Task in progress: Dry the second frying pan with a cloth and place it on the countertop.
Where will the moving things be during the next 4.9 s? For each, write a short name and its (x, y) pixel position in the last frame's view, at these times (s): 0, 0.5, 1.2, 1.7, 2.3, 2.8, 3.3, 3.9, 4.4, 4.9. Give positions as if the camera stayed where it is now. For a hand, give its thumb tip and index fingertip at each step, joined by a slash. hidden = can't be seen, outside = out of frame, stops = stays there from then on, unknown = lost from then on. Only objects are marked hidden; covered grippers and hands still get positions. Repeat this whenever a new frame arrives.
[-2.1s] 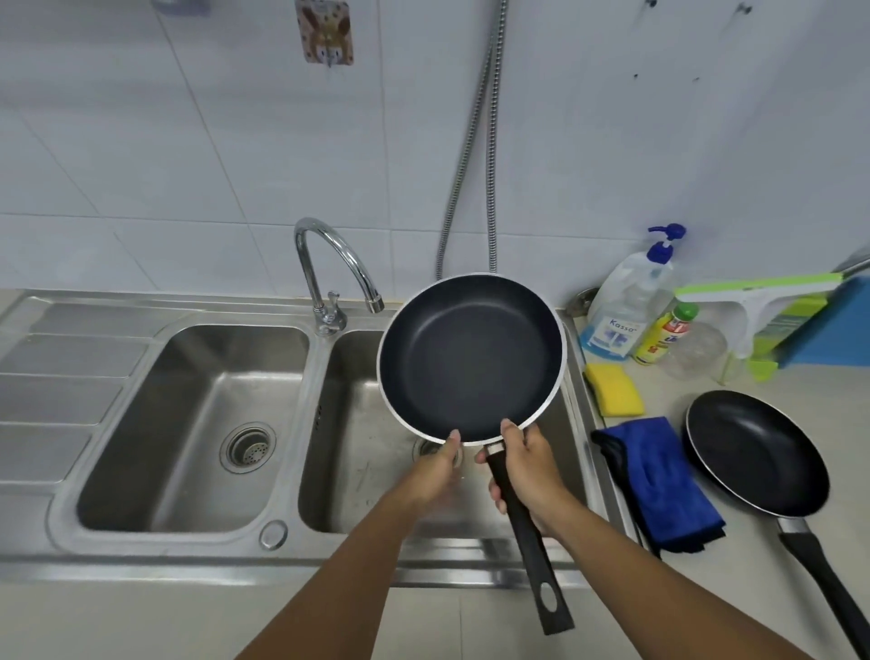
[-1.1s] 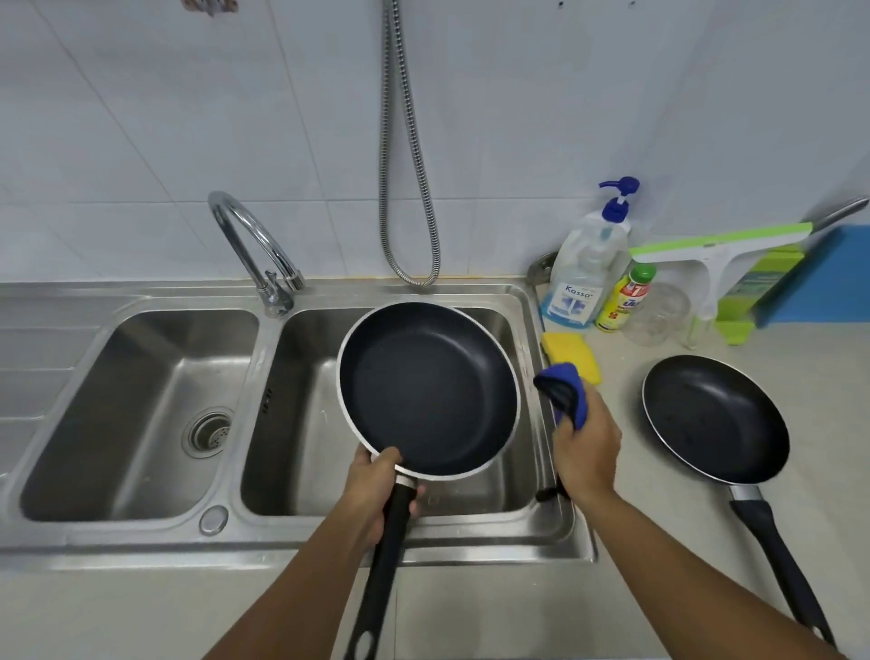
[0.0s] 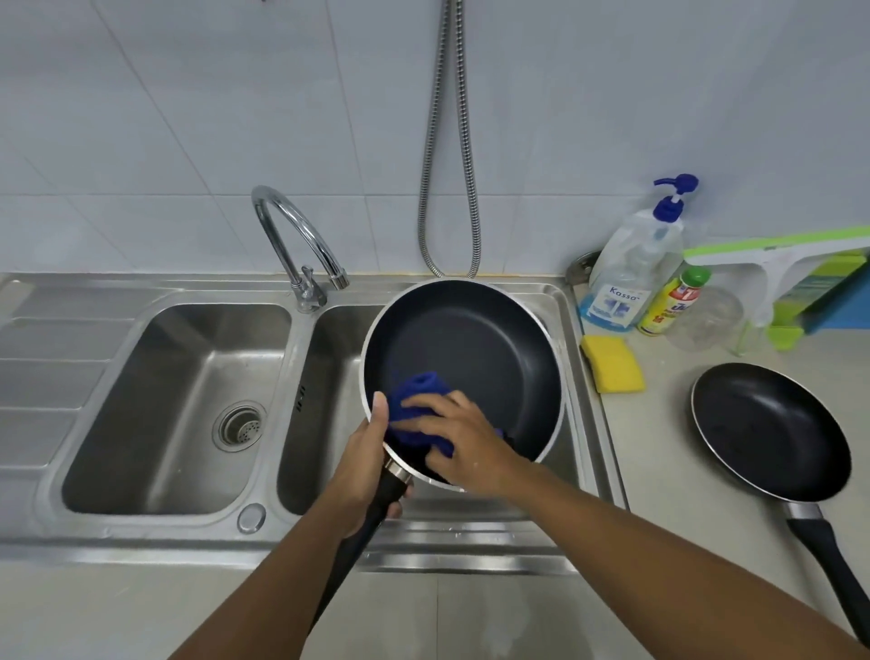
large black frying pan with white rim: (462, 384) (477, 398) (454, 354) (433, 357) (463, 390) (458, 397) (474, 375) (482, 369) (474, 370) (488, 393)
blue cloth with black edge: (421, 412) (503, 339) (502, 371) (497, 410) (518, 369) (471, 333) (482, 463) (435, 382) (451, 456) (484, 334)
left hand: (397, 395)/(422, 429) (405, 441)/(414, 430) (390, 408)/(398, 392) (377, 418)/(388, 402) (395, 442)/(406, 429) (387, 448)/(396, 433) (407, 436)/(417, 422) (409, 423)/(421, 412) (405, 413)/(414, 413) (415, 439)/(422, 418)
right hand: (434, 454)/(395, 424) (517, 365)/(495, 351) (513, 401)/(497, 373) (518, 448)/(498, 427) (533, 388)/(515, 382) (496, 357)/(474, 317) (489, 463)/(478, 461) (449, 402)/(430, 369) (466, 472)/(430, 446) (499, 340)/(485, 315)

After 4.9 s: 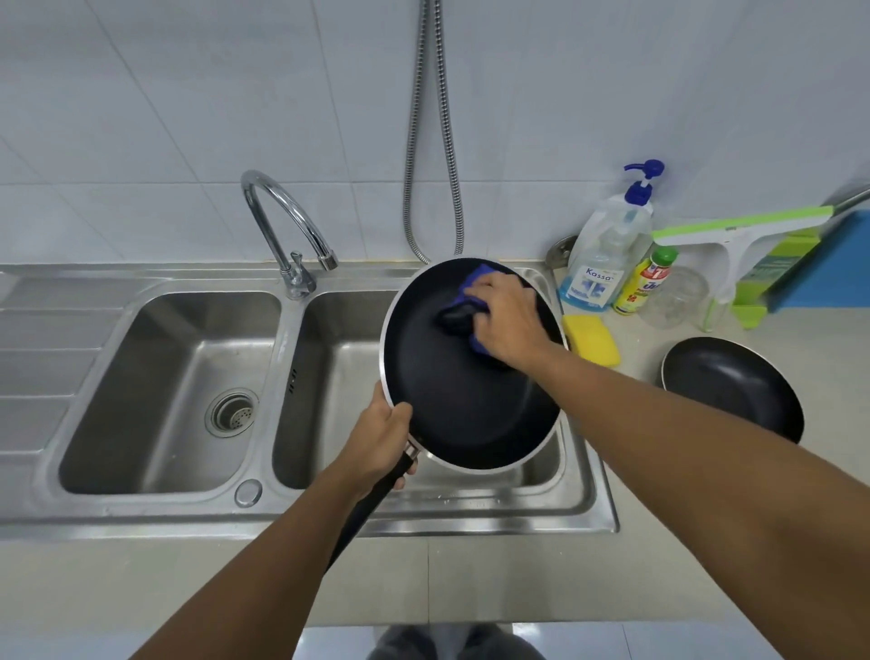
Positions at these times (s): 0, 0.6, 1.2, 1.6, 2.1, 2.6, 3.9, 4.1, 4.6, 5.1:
large black frying pan with white rim: (472, 365) (470, 370) (457, 358) (467, 347) (568, 346) (800, 388) (849, 419) (824, 420) (806, 427) (817, 426)
blue cloth with black edge: (468, 312) (501, 326) (572, 378) (619, 432) (626, 441) stops
left hand: (405, 409)/(411, 390) (400, 418)/(406, 398) (413, 427)/(417, 405) (462, 441)/(459, 425) (592, 453)/(594, 449) outside/(863, 565) outside outside outside outside
right hand: (483, 317)/(469, 295) (523, 350)/(501, 330) (585, 400)/(569, 381) (597, 412)/(606, 395) (710, 406)/(681, 400) outside outside outside outside outside

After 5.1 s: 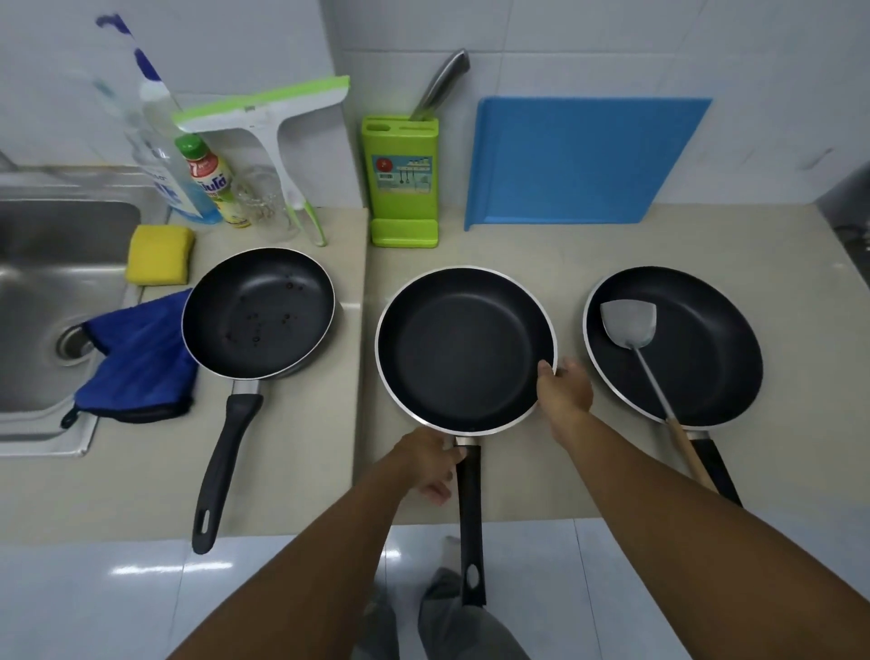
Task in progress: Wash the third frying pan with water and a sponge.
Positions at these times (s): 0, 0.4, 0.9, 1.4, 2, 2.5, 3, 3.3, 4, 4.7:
small black frying pan: (260, 313) (260, 313) (262, 314) (255, 309) (66, 263) outside outside outside outside outside
left hand: (464, 451)/(451, 453) (339, 347)/(351, 353) (189, 328)/(190, 297) (167, 337)/(179, 297) outside outside outside outside outside outside
right hand: (547, 366)/(541, 370) (469, 369)/(458, 343) (261, 364)/(258, 382) (250, 371)/(240, 392) (66, 326)/(61, 352) outside outside outside outside outside

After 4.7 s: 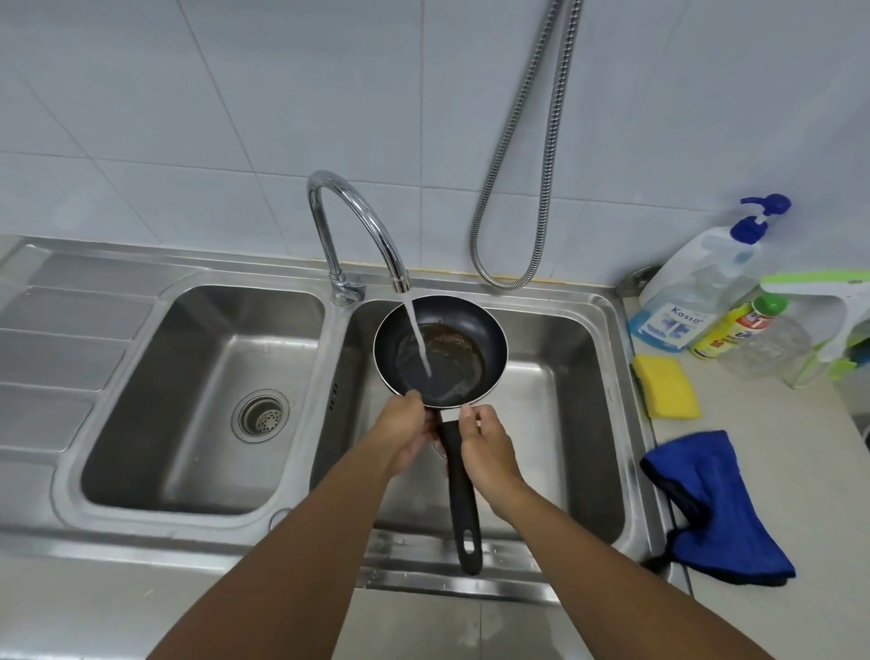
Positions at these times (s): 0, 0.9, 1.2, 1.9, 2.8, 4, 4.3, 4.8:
small black frying pan: (440, 351) (426, 343) (432, 358) (436, 366) (419, 350) (449, 359) (427, 354) (438, 350)
yellow sponge: (666, 386) (572, 334) (434, 262) (372, 262) (431, 379) (411, 361) (459, 370) (398, 354)
left hand: (414, 401)/(439, 405) (385, 386)/(405, 392) (376, 372)/(394, 389) (377, 378)/(400, 400) (361, 364)/(392, 388) (387, 359)/(404, 378) (369, 356)/(391, 375) (380, 350)/(394, 367)
right hand: (466, 405)/(458, 426) (562, 347)/(565, 321) (434, 283)/(423, 262) (375, 275)/(345, 269) (436, 400)/(430, 394) (404, 356)/(398, 349) (459, 369)/(464, 366) (401, 386)/(391, 350)

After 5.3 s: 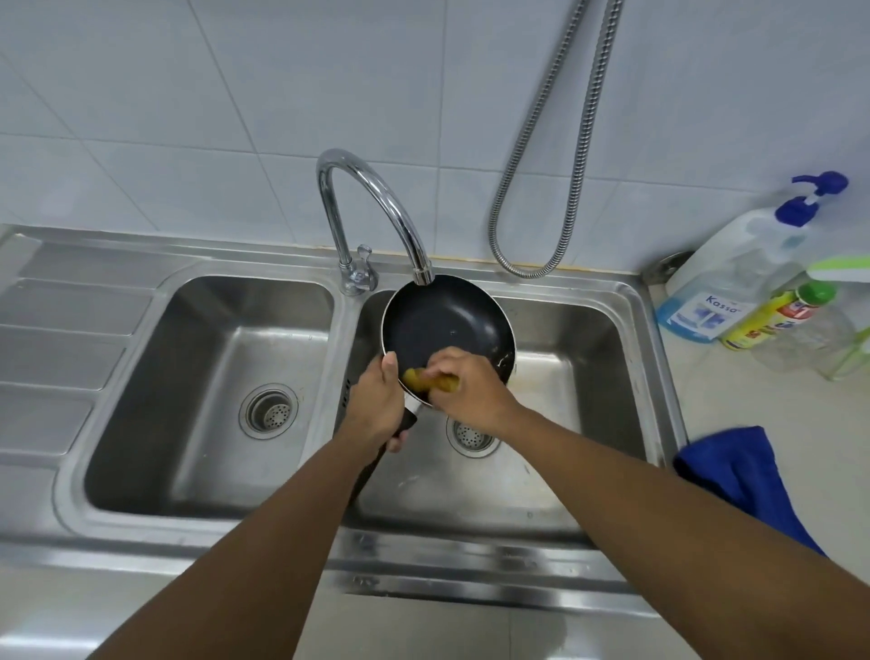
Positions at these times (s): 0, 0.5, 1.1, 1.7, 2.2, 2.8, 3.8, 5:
small black frying pan: (449, 342) (486, 361) (487, 362) (486, 363) (472, 355) (474, 313) (454, 335) (488, 339)
yellow sponge: (428, 380) (438, 343) (475, 337) (521, 355) (687, 356) (704, 375) stops
left hand: (389, 347)/(406, 369) (424, 367)/(438, 389) (425, 363)/(437, 382) (440, 375)/(451, 394) (439, 411)/(455, 411) (462, 366)/(467, 377) (348, 298)/(356, 270) (508, 371)/(492, 329)
right hand: (435, 394)/(424, 380) (437, 344)/(438, 330) (459, 339)/(473, 332) (496, 349)/(503, 335) (681, 357)/(684, 343) (497, 397)/(483, 408) (489, 419)/(474, 430) (517, 441)/(511, 435)

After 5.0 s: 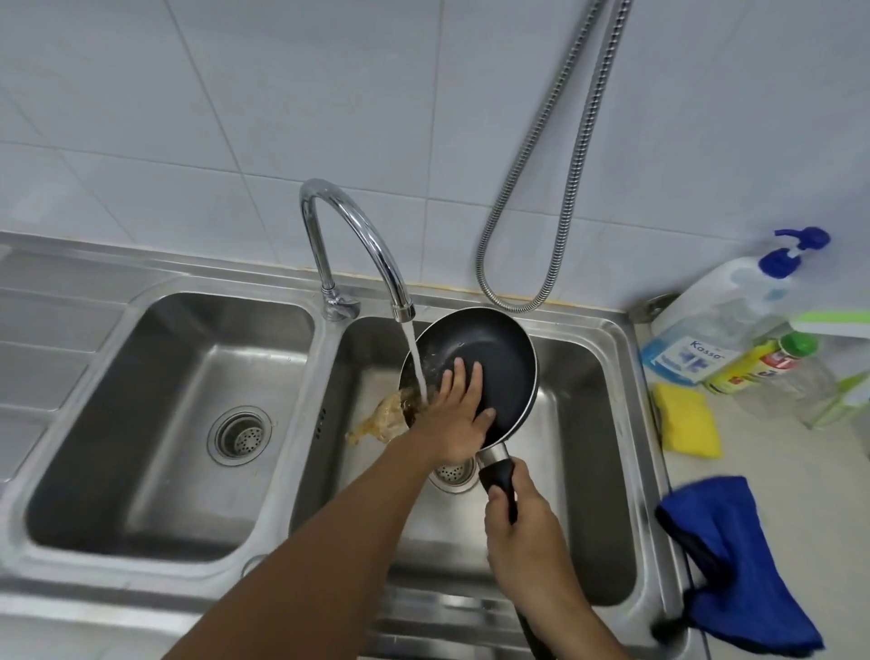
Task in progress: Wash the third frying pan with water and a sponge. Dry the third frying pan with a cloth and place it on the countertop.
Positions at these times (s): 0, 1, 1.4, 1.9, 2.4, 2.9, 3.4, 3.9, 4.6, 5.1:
small black frying pan: (469, 378) (452, 385) (451, 380) (446, 374) (464, 357) (455, 377) (431, 398) (450, 405) (450, 386) (479, 380)
left hand: (489, 409)/(475, 364) (452, 433)/(483, 429) (437, 430)/(424, 422) (458, 384)/(427, 346) (471, 405)/(474, 376) (471, 425)/(488, 392) (462, 416)/(465, 372) (349, 352)/(359, 332) (352, 372)/(357, 322) (458, 445)/(483, 474)
right hand: (494, 488)/(488, 482) (481, 481)/(464, 471) (476, 482)/(473, 465) (478, 484)/(474, 461) (491, 461)/(489, 446) (480, 485)/(476, 469) (468, 504)/(464, 474) (484, 507)/(484, 475) (489, 494)/(493, 443) (518, 491)/(527, 434)

